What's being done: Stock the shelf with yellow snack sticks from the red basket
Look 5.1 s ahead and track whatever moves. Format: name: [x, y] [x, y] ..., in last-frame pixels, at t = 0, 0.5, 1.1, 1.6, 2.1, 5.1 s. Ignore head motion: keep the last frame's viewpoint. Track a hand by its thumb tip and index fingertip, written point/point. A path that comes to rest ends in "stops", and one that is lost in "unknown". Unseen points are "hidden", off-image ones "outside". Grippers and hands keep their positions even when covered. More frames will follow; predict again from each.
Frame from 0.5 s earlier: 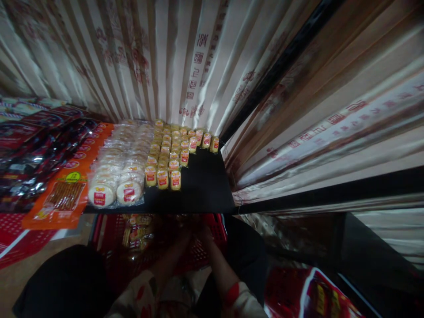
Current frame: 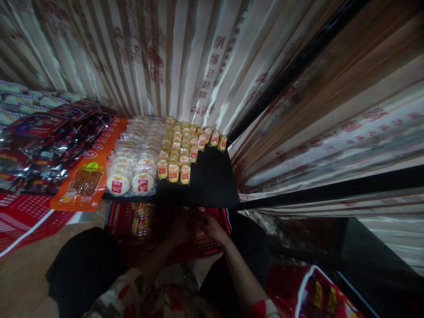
yellow snack packet with red label: hidden [186, 214] [196, 203] [208, 185] [213, 167] [209, 143]
right hand: [202, 225]/[193, 216] [191, 219]/[186, 210] [200, 209]/[200, 199] [209, 194]/[210, 190] [213, 175]/[216, 171] [209, 190]/[207, 186]

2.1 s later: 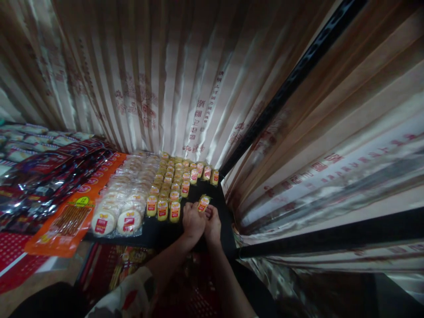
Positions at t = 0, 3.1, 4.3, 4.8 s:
yellow snack packet with red label: [203, 203] [200, 177] stops
left hand: [199, 213]/[201, 207] [200, 237]/[205, 229] unknown
right hand: [202, 213]/[206, 208] [198, 230]/[197, 225] unknown

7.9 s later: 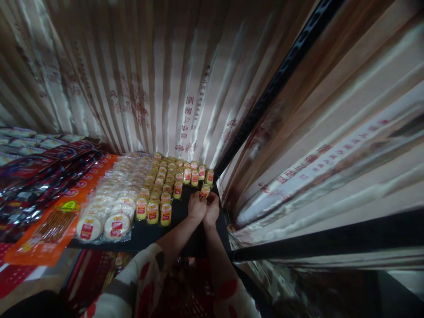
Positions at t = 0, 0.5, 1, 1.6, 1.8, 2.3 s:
yellow snack packet with red label: [205, 191] [206, 185] [202, 181] stops
right hand: [205, 198]/[209, 193] [205, 192]/[209, 188] [203, 189]/[206, 185] [205, 189]/[203, 184] [205, 189]/[202, 185] [205, 192]/[202, 186]

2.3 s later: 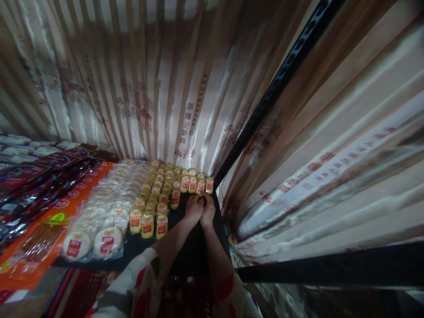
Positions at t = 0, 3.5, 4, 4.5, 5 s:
yellow snack packet with red label: hidden hidden hidden [136, 292] [155, 287]

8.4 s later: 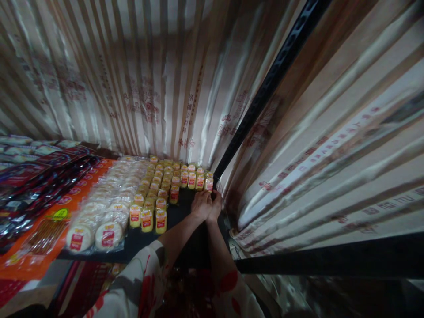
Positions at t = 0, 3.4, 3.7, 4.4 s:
left hand: [209, 197]/[212, 197] [122, 290]/[129, 289] [125, 287]/[131, 288] [136, 282]/[133, 292]
right hand: [210, 196]/[212, 191] [143, 300]/[137, 291] [146, 292]/[142, 284] [151, 303]/[150, 289]

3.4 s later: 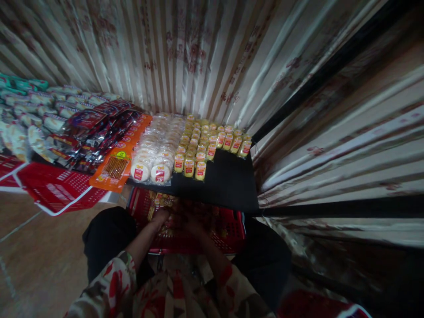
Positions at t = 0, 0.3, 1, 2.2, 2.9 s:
yellow snack packet with red label: hidden hidden [189, 214] [228, 193] [229, 172]
left hand: [169, 213]/[172, 214] [172, 211]/[176, 212] [186, 207]/[183, 213] [225, 191]/[224, 185] [228, 179]/[226, 175]
right hand: [183, 221]/[178, 216] [186, 217]/[182, 212] [197, 221]/[193, 215] [226, 201]/[223, 196] [230, 179]/[229, 173]

